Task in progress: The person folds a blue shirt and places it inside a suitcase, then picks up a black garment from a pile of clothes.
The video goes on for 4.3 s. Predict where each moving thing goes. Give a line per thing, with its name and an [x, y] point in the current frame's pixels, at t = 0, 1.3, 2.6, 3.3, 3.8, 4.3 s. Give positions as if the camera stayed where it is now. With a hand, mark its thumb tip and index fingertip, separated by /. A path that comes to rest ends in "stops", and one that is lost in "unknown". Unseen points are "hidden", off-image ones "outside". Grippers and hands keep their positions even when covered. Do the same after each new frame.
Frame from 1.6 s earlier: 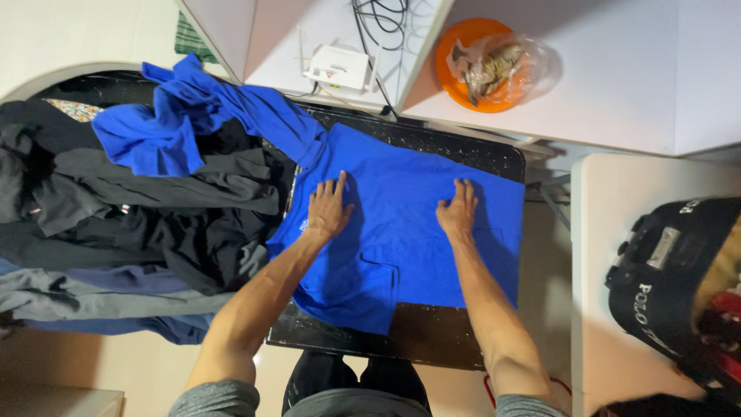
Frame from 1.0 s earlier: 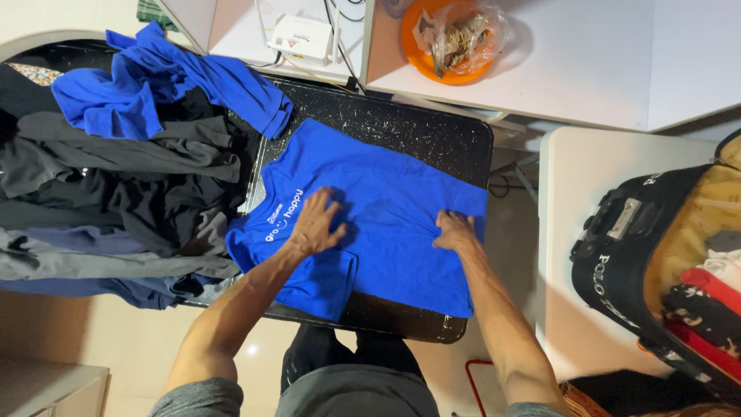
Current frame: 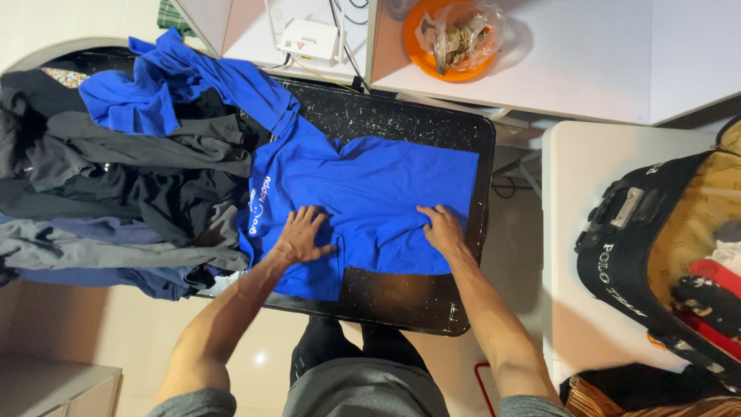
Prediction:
blue T-shirt with white lettering: [361, 206] [384, 203] [376, 224] [376, 213] stops
left hand: [333, 249]/[324, 215] [338, 272]/[351, 262] [289, 162]/[315, 147] [289, 148]/[288, 140] [361, 176]/[385, 149] [364, 195]/[370, 182]
right hand: [426, 225]/[419, 208] [489, 216]/[484, 216] [489, 241]/[483, 236] [514, 212]/[511, 207] [482, 224]/[490, 193] [484, 223]/[490, 216]

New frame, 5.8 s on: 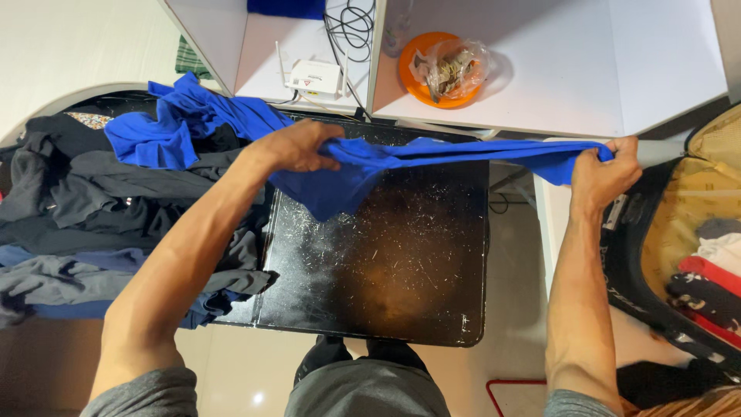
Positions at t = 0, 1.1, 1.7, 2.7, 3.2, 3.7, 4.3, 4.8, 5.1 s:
blue T-shirt with white lettering: [399, 159] [375, 208] [372, 214] [365, 216] [368, 212] [370, 217] [369, 229] [372, 227] [377, 227]
left hand: [333, 169]/[336, 151] [303, 266]/[309, 251] [301, 271]/[313, 253] [304, 279]/[323, 263] [316, 275]/[315, 270] [297, 271]/[297, 240] [306, 233]/[296, 203] [288, 235]/[276, 209] [279, 238]/[277, 213]
right hand: [599, 153]/[606, 153] [472, 284]/[465, 273] [474, 291]/[472, 282] [331, 260]/[330, 254] [335, 269]/[326, 262] [333, 282]/[328, 274] [327, 298]/[313, 276] [311, 294]/[299, 273] [311, 267]/[313, 267]

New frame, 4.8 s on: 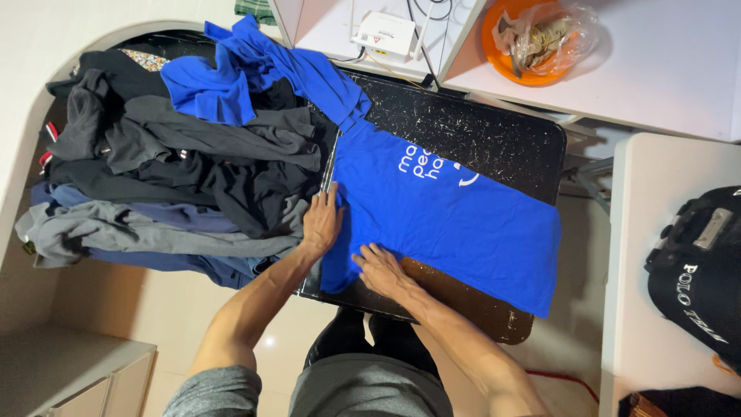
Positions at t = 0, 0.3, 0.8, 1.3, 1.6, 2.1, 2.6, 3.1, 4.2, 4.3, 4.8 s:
left hand: [343, 211]/[334, 182] [332, 213]/[332, 185] [347, 211]/[341, 217] [342, 206]/[347, 196] [342, 208]/[354, 192] [347, 213]/[354, 197] [338, 218]/[350, 199] [336, 217]/[350, 201] [423, 244]/[423, 222] [414, 244]/[418, 221] [482, 271]/[489, 250]
right hand: [362, 276]/[353, 253] [365, 249]/[365, 248] [399, 208]/[396, 201] [404, 211]/[405, 198] [405, 215]/[413, 197] [411, 237]/[418, 221] [362, 167]/[369, 153] [357, 136]/[357, 130] [537, 210]/[552, 203] [536, 214]/[553, 209] [543, 210]/[533, 209]

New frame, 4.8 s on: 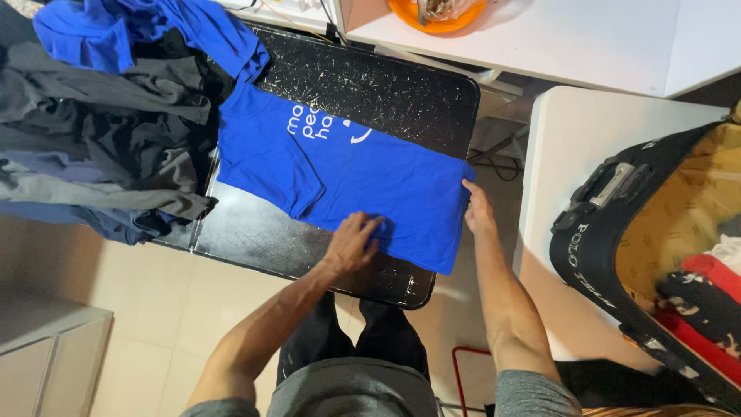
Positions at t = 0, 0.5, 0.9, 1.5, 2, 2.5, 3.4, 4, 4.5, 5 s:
blue T-shirt with white lettering: [345, 176] [344, 174] [343, 169] [314, 153] [318, 156] [312, 152] [339, 155] [308, 153] [293, 147] [281, 149]
left hand: [374, 240]/[381, 217] [433, 275]/[440, 262] [428, 248]/[421, 240] [322, 206]/[321, 223] [317, 209]/[318, 225] [365, 230]/[351, 225] [388, 223]/[378, 223] [269, 185]/[266, 180] [240, 163]/[235, 152] [224, 145]/[224, 127]
right hand: [465, 180]/[460, 180] [476, 182]/[476, 181] [474, 171]/[477, 161] [358, 116]/[359, 112] [346, 120]/[351, 115] [397, 126]/[406, 108] [438, 113]/[433, 113] [311, 87]/[310, 80] [304, 91]/[307, 82] [313, 98]/[321, 94]

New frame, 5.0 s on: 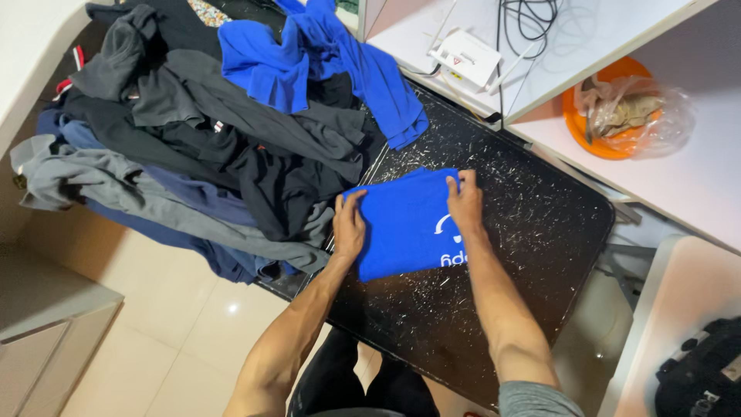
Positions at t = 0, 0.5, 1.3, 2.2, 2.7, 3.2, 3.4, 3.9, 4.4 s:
blue T-shirt with white lettering: [408, 224] [407, 212] [410, 209] [419, 256] [422, 244] [428, 244] [428, 242] [432, 244] [425, 240]
left hand: [356, 206]/[364, 190] [371, 199]/[357, 169] [391, 215]/[388, 186] [388, 217]/[389, 195] [391, 195]/[389, 188] [403, 195]/[395, 174] [414, 224]/[414, 194] [418, 239]/[418, 207] [431, 310]/[456, 296]
right hand: [450, 178]/[458, 176] [457, 170]/[466, 171] [441, 198]/[457, 178] [475, 235]/[477, 226] [477, 219]/[484, 221] [482, 222]/[495, 220] [465, 224]/[482, 210] [479, 231]/[499, 217] [475, 247]/[486, 232]

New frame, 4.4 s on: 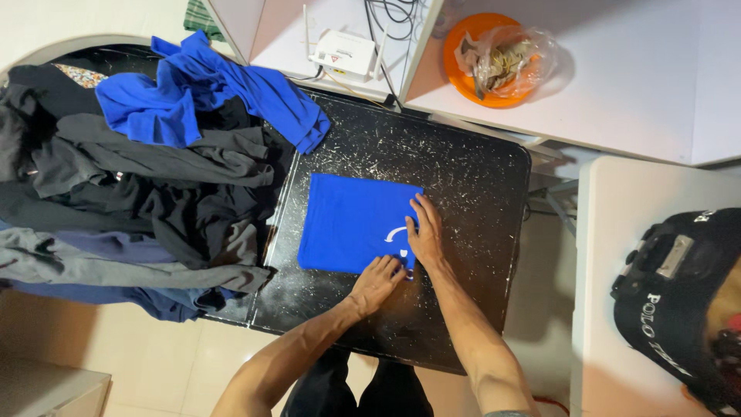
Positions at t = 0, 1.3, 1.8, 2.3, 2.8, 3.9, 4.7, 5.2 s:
blue T-shirt with white lettering: [360, 225] [364, 219] [356, 209] [409, 217] [413, 219] [409, 214] stops
left hand: [385, 288]/[403, 268] [359, 248]/[365, 234] [336, 234]/[307, 216] [378, 254]/[369, 226] [370, 243]/[370, 231] [378, 274]/[388, 255] [371, 266]/[383, 254] [378, 246]/[383, 244]
right hand: [409, 218]/[412, 200] [380, 243]/[370, 217] [393, 205]/[389, 206] [440, 246]/[445, 234] [435, 240]/[449, 217] [412, 283]/[409, 265] [411, 262]/[408, 257] [401, 277]/[398, 258]

